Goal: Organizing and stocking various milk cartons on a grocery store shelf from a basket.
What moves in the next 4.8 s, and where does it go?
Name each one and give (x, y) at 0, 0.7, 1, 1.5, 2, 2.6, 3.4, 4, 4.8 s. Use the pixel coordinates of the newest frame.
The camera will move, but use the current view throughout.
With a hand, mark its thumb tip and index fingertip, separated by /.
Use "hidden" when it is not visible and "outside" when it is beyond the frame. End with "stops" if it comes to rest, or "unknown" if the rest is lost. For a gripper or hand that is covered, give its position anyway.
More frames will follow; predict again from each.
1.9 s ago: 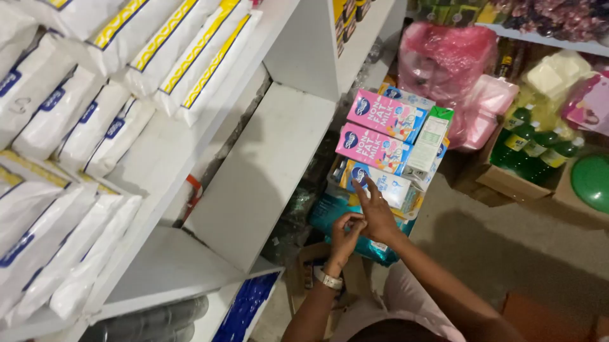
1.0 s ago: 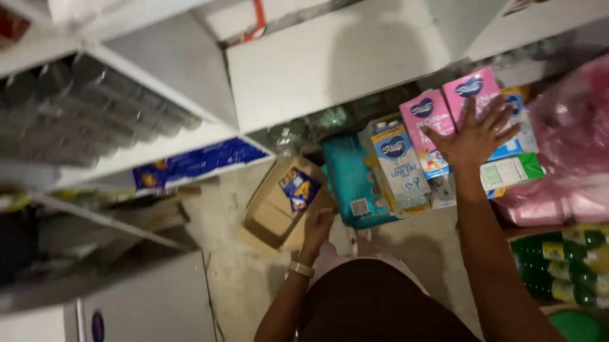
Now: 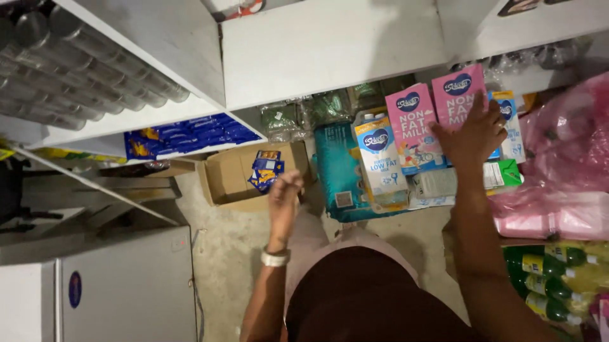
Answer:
pink non-fat milk carton: (462, 109) (477, 113) (492, 112) (500, 124) (372, 84) (255, 46) (262, 39) (244, 30) (225, 18)
left hand: (296, 185)/(298, 179) (314, 148)/(315, 138) (283, 151)/(282, 143) (264, 145)/(264, 140) (330, 109)/(325, 91) (272, 60)/(255, 34) (295, 79)/(253, 56) (283, 65)/(243, 52) (253, 34)/(218, 26)
right hand: (432, 125)/(485, 92) (458, 126)/(506, 102) (475, 121)/(505, 113) (493, 128)/(523, 115) (381, 98)/(404, 67) (283, 70)/(288, 34) (293, 94)/(302, 65) (308, 109)/(307, 86) (307, 114)/(307, 85)

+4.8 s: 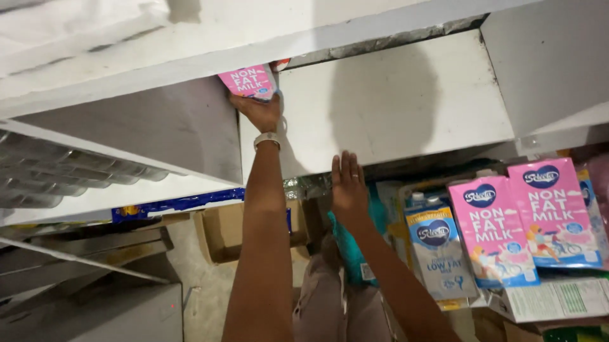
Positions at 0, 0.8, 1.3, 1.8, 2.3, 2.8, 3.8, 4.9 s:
pink non-fat milk carton: (249, 82) (249, 69) (301, 81) stops
pink non-fat milk carton: (492, 231) (492, 231) (492, 231) (492, 231) (466, 217) (383, 232) (293, 150) (274, 127)
left hand: (274, 92)/(236, 83) (282, 88)/(241, 79) (378, 200)/(374, 191) (411, 255)/(405, 241) (428, 266)/(421, 246) (390, 253)/(380, 238) (283, 154)/(280, 144) unknown
right hand: (336, 186)/(339, 155) (333, 191)/(340, 157) (402, 218)/(410, 191) (445, 248)/(507, 209) (451, 247)/(495, 218) (386, 271)/(413, 226) (297, 162)/(302, 137) (294, 125)/(291, 119)

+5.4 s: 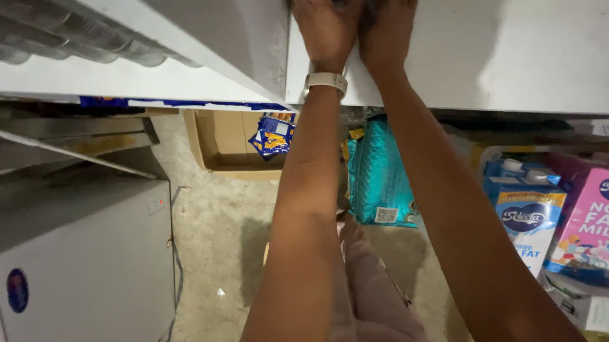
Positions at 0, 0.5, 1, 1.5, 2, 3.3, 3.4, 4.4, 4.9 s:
blue and white low-fat milk carton: (525, 226) (525, 226) (525, 226) (525, 226) (501, 219) (453, 218) (438, 217) (383, 26) (378, 8)
right hand: (368, 6)/(369, 2) (362, 18)/outside (384, 132)/(410, 94) (548, 261)/(577, 246) outside (442, 241)/(481, 209) (429, 233)/(466, 206) (375, 75)/(427, 16) (375, 41)/outside

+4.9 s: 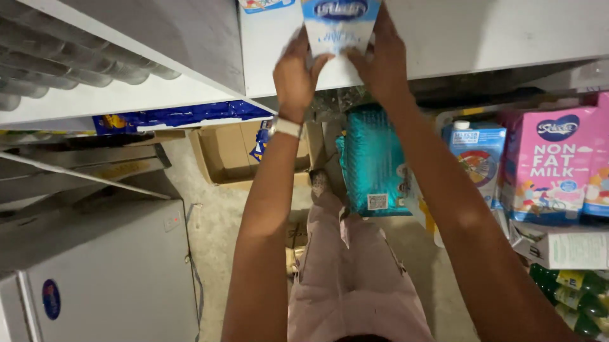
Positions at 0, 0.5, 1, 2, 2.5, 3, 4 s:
blue and white low-fat milk carton: (340, 24) outside outside outside stops
blue and white low-fat milk carton: (474, 163) (474, 163) (474, 163) (474, 163) (462, 162) (471, 171) (475, 188)
left hand: (333, 55)/(306, 21) (329, 10)/outside (326, 12)/outside (434, 131)/(432, 109) (464, 132)/(450, 109) (470, 170)/(456, 156) (482, 197)/(462, 179)
right hand: (345, 50)/outside outside outside (471, 145)/(481, 126) (473, 168)/(531, 131) (507, 168)/(529, 143) (520, 172)/(517, 156)

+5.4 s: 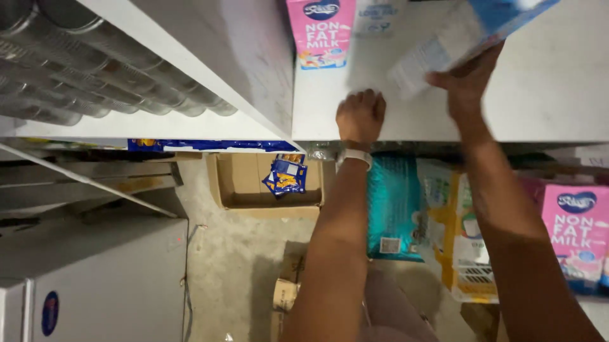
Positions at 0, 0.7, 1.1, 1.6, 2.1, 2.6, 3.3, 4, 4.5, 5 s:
blue and white low-fat milk carton: (466, 40) (429, 41) (413, 42) (416, 58) (381, 73) (365, 75) (357, 22) stops
green and white milk carton: (594, 320) (594, 320) (594, 320) (594, 320) (594, 320) (594, 320) (594, 320) (599, 308) (549, 319) (455, 224)
left hand: (381, 94)/(373, 100) (370, 103)/(366, 97) (372, 98)/(368, 93) (376, 93)/(370, 96) (375, 96)/(369, 97) (378, 100)/(373, 97) (428, 152)/(428, 148) (573, 328)/(590, 289) (536, 325)/(527, 303) (451, 242)/(440, 229)
right hand: (424, 74)/(510, 27) (403, 65)/(428, 13) (422, 75)/(423, 41) (395, 93)/(426, 53) (399, 62)/(398, 66) (385, 75)/(386, 70) outside outside (548, 340)/(539, 311) (459, 251)/(474, 215)

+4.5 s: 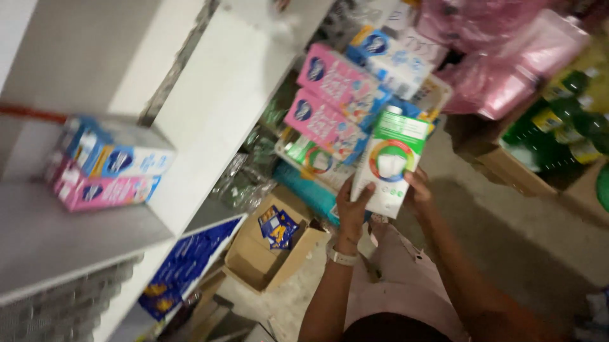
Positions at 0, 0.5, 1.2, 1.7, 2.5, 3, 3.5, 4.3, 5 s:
green and white milk carton: (390, 163) (271, 190) (166, 143) (136, 130) hidden hidden (113, 118) stops
left hand: (370, 185)/(364, 174) (277, 203)/(272, 201) (175, 190)/(161, 176) (167, 177)/(164, 184) (171, 180)/(166, 181) (178, 178)/(173, 179) (176, 180)/(165, 178) (240, 165)/(237, 160) (354, 148)/(315, 120)
right hand: (406, 174)/(394, 159) (293, 198)/(284, 166) (178, 189)/(178, 135) (147, 165)/(146, 113) (136, 152)/(135, 109) (133, 144)/(136, 106) (176, 159)/(167, 128) (344, 107)/(368, 81) (364, 98)/(375, 87)

